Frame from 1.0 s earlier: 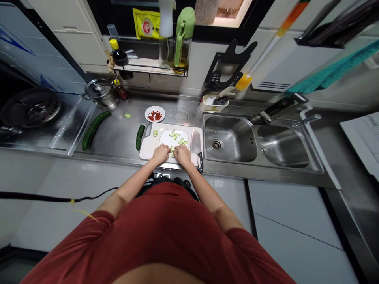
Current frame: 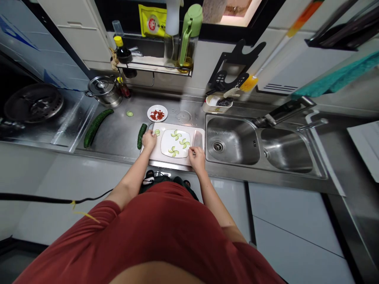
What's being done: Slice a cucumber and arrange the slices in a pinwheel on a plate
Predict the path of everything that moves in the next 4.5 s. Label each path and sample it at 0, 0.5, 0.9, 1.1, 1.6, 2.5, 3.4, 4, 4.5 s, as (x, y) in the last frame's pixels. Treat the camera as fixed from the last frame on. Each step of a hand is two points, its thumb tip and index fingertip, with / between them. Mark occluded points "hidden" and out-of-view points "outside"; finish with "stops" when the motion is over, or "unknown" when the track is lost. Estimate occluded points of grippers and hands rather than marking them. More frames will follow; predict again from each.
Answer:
small stack of cucumber slices: (158, 133) (157, 132) (158, 132) (157, 131) (164, 127) (173, 130) (174, 129) (171, 125) (171, 127)
left hand: (154, 135)/(153, 132) (156, 135)/(154, 133) (156, 135)/(155, 133) (157, 132)/(156, 132) (163, 128)/(161, 127) (172, 130)/(170, 129) (174, 128)/(173, 123) (173, 129)/(171, 119) (171, 131)/(170, 122)
right hand: (190, 150)/(188, 150) (191, 151)/(188, 150) (191, 152)/(189, 151) (191, 152)/(189, 151) (184, 140)/(182, 139) (176, 129)/(174, 132) (177, 129)/(176, 131) (175, 129)/(174, 132) (173, 132)/(174, 134)

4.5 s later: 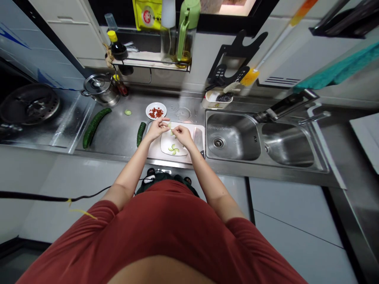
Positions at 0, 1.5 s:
small stack of cucumber slices: (170, 125) (168, 138)
left hand: (170, 129)/(169, 120) (167, 139)/(169, 136)
right hand: (173, 130)/(173, 132) (170, 140)/(170, 140)

